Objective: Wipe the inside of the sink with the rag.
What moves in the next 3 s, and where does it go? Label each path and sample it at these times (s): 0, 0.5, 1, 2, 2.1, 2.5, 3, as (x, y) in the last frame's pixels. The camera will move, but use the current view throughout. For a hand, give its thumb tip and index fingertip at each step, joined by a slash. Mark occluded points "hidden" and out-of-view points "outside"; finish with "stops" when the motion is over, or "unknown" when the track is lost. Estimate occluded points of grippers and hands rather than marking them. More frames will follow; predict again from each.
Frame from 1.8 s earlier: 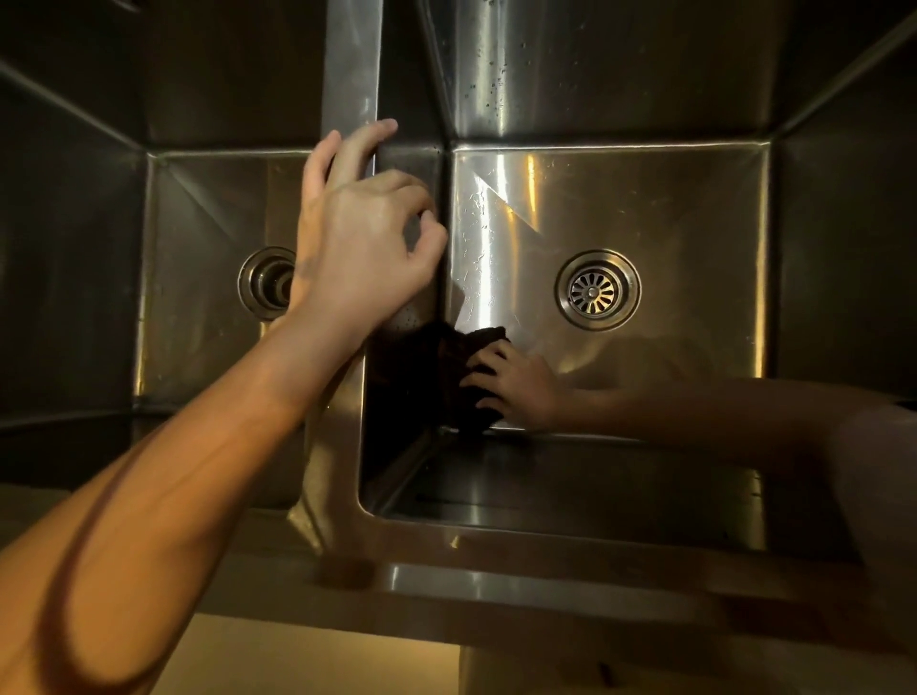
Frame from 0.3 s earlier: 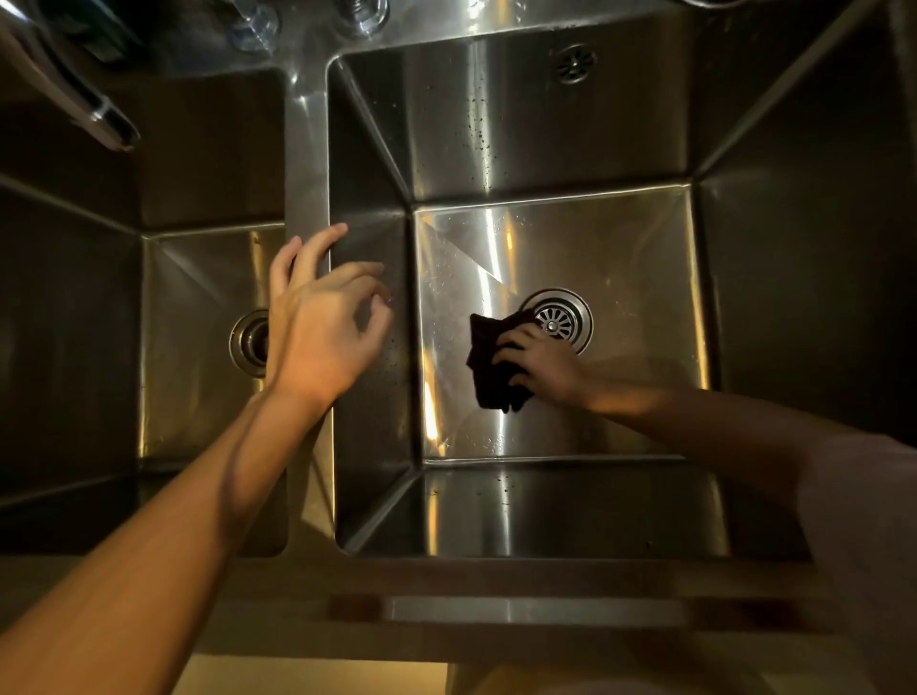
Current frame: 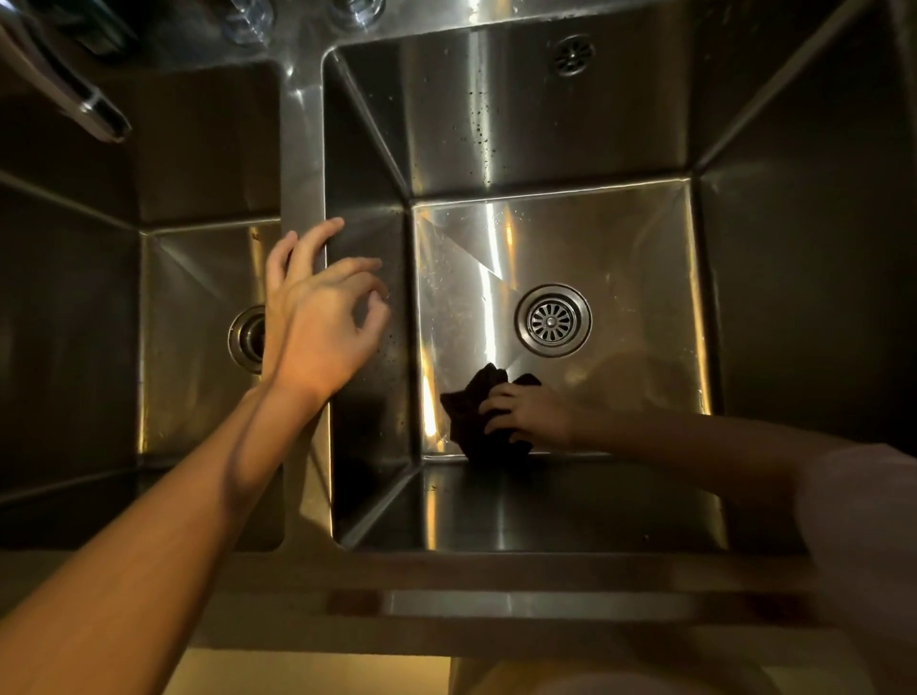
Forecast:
dark brown rag: (484, 413) (547, 375) (594, 389) (603, 324) (604, 326) (634, 303) (628, 358)
left hand: (376, 291)/(385, 299) (376, 292)/(381, 303) (379, 294)/(383, 307) (407, 282)/(424, 274) (409, 282)/(424, 275) (407, 285)/(419, 284) (406, 288)/(418, 284)
right hand: (517, 435)/(488, 426) (565, 394)/(547, 374) (627, 395)/(597, 382) (573, 339)/(608, 313) (575, 336)/(611, 314) (615, 308)/(645, 291) (606, 361)/(639, 364)

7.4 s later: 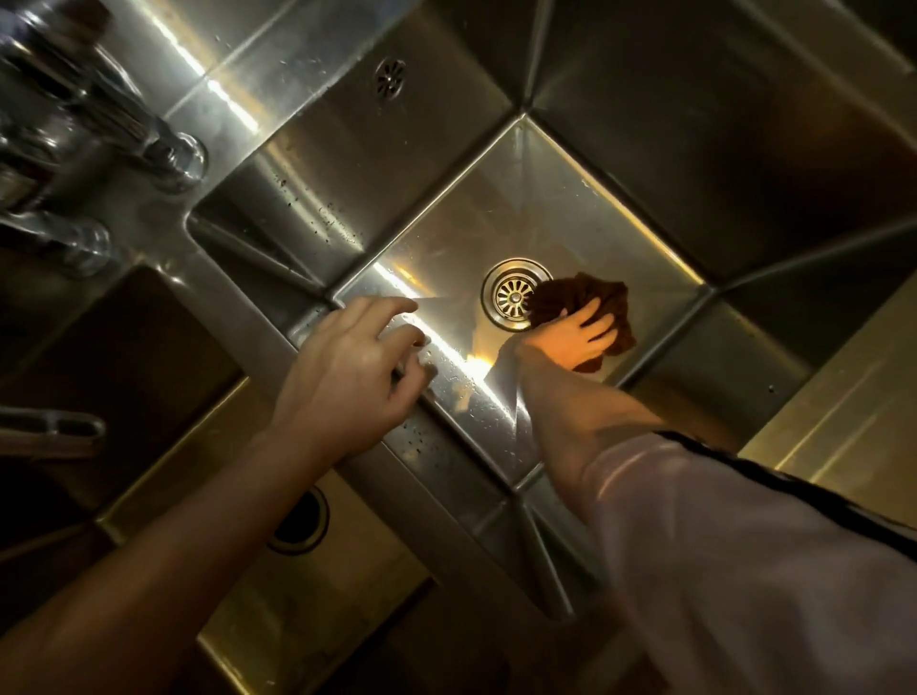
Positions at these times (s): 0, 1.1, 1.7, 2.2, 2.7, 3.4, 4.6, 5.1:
dark brown rag: (580, 314) (438, 240) (428, 338) (520, 402) (529, 447) (592, 502) (640, 491) (603, 409)
left hand: (419, 356)/(414, 348) (415, 348)/(400, 335) (411, 347)/(401, 330) (412, 360)/(392, 343) (564, 574)/(536, 553) (592, 589)/(532, 571) (594, 562)/(542, 543) (593, 570)/(546, 537)
right hand: (562, 317)/(600, 302) (439, 253)/(425, 225) (443, 348)/(415, 338) (544, 399)/(511, 408) (558, 444)/(521, 458) (607, 488)/(557, 520) (653, 461)/(595, 500) (614, 390)/(572, 410)

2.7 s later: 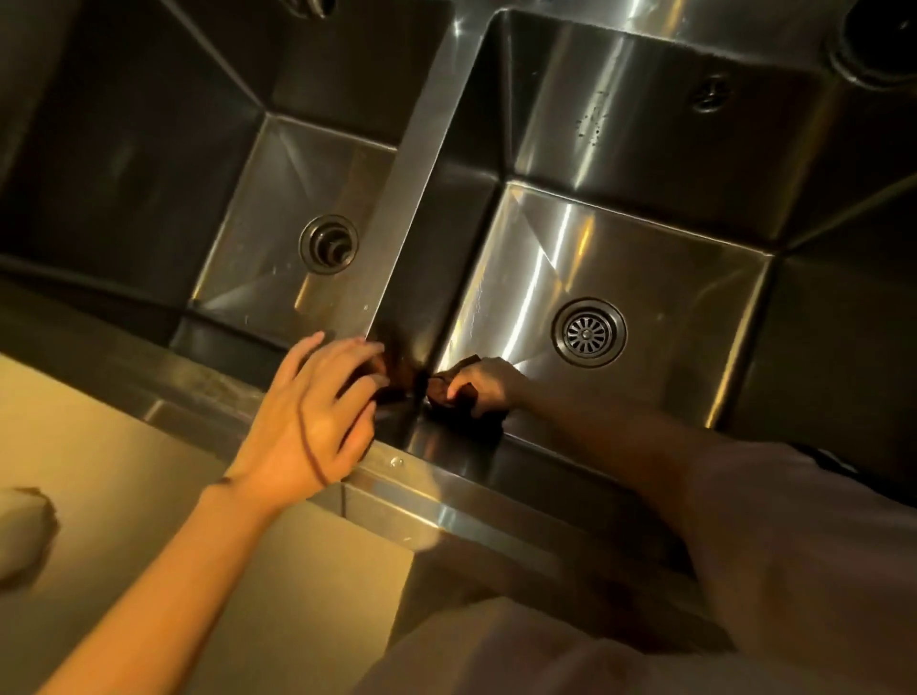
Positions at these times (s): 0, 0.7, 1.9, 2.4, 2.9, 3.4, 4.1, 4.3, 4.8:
dark brown rag: (461, 394) (434, 416) (457, 441) (520, 438) (518, 454) (539, 451) (591, 482) (608, 496) (580, 460)
left hand: (373, 401)/(379, 386) (371, 419)/(365, 383) (390, 422)/(388, 390) (385, 421)/(393, 389) (392, 428)/(394, 400) (482, 434)/(478, 419) stops
right hand: (474, 416)/(449, 392) (450, 425)/(409, 392) (485, 443)/(435, 409) (540, 438)/(507, 414) (546, 461)/(497, 433) (564, 456)/(525, 430) (615, 492)/(569, 467) (638, 508)/(591, 479) (604, 459)/(571, 441)

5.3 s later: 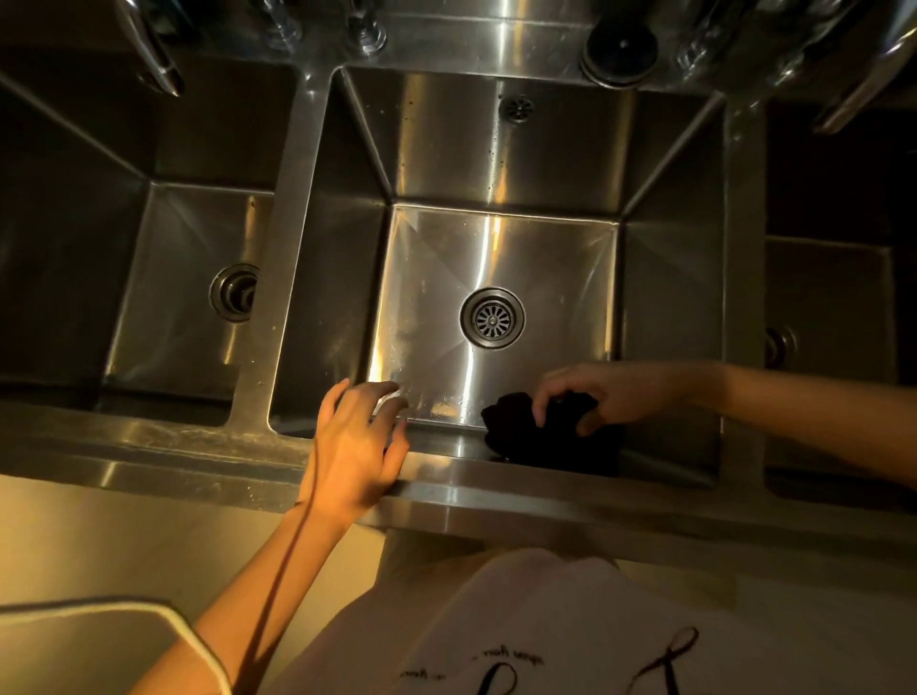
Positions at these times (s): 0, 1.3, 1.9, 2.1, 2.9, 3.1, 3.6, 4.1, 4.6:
dark brown rag: (552, 433) (602, 440) (556, 430) (556, 431) (642, 446) (642, 445) (452, 406) (368, 388) (365, 390)
left hand: (399, 418)/(399, 410) (402, 417)/(398, 410) (397, 414)/(398, 407) (397, 416)/(398, 408) (398, 416)/(398, 403) (385, 411)/(384, 401) (260, 416)/(258, 393) (266, 419)/(263, 387) (263, 413)/(263, 386)
right hand: (577, 436)/(534, 424) (631, 438)/(581, 435) (571, 408)/(543, 408) (572, 411)/(539, 408) (668, 433)/(609, 430) (668, 426)/(613, 428) (471, 400)/(441, 389) (373, 401)/(377, 366) (366, 393)/(368, 372)

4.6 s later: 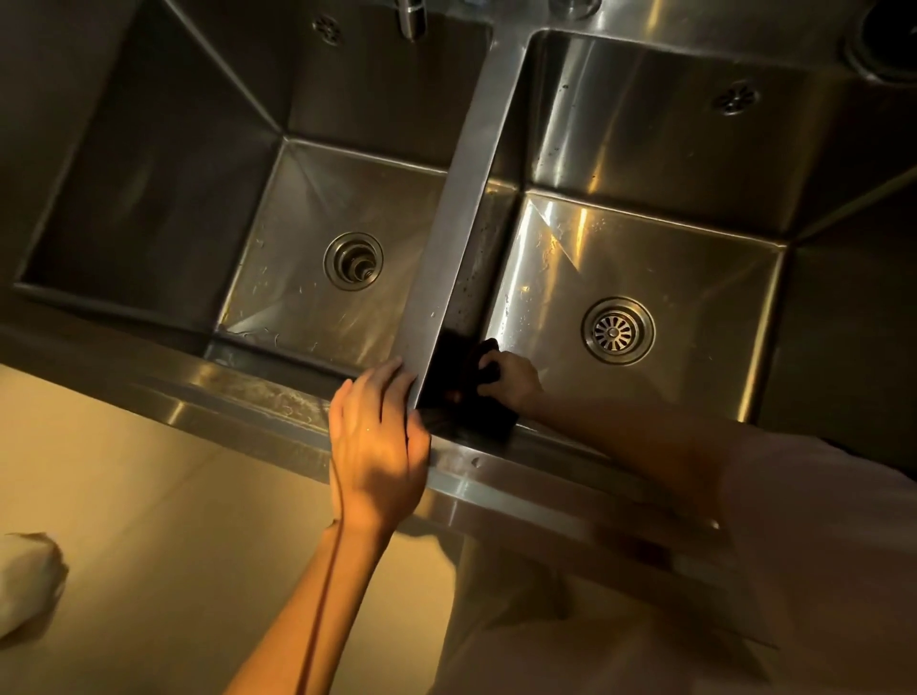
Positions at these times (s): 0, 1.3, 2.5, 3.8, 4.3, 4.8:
dark brown rag: (477, 387) (485, 353) (496, 323) (512, 271) (525, 196) (517, 239)
left hand: (412, 406)/(409, 375) (445, 359)/(439, 331) (465, 313)/(461, 276) (469, 323)/(464, 278) (468, 267)/(467, 235) (492, 220)/(488, 181)
right hand: (479, 391)/(482, 368) (489, 364)/(491, 347) (503, 330)/(500, 313) (515, 277)/(510, 259) (532, 203)/(530, 173) (525, 253)/(521, 230)

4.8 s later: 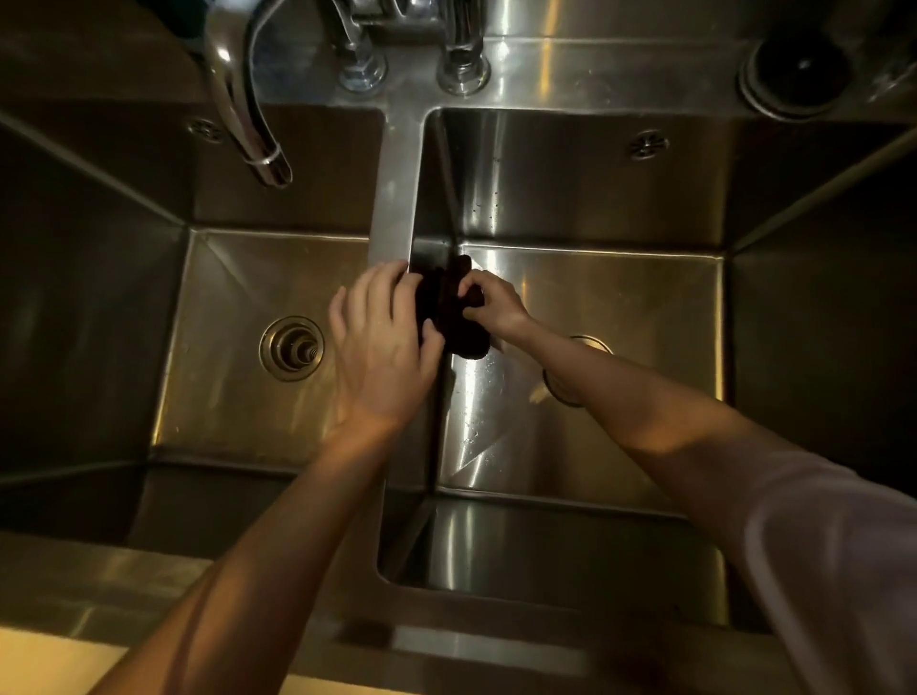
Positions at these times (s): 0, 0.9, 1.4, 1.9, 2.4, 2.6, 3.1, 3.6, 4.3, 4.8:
dark brown rag: (458, 307) (455, 244) (462, 278) (460, 160) (471, 257) (470, 260) (474, 239) (481, 181) (486, 240) (481, 224)
left hand: (423, 320)/(410, 279) (427, 324)/(407, 270) (422, 324)/(412, 280) (426, 327)/(415, 284) (425, 321)/(415, 283) (423, 322)/(416, 284) (428, 330)/(423, 288) (427, 329)/(418, 285) (449, 265)/(447, 237) (446, 262)/(448, 223)
right hand: (469, 318)/(461, 298) (470, 254)/(464, 229) (469, 285)/(463, 265) (475, 178)/(466, 154) (475, 265)/(472, 245) (460, 274)/(478, 241) (465, 236)/(476, 231) (471, 182)/(495, 174) (462, 257)/(497, 238) (470, 238)/(481, 230)

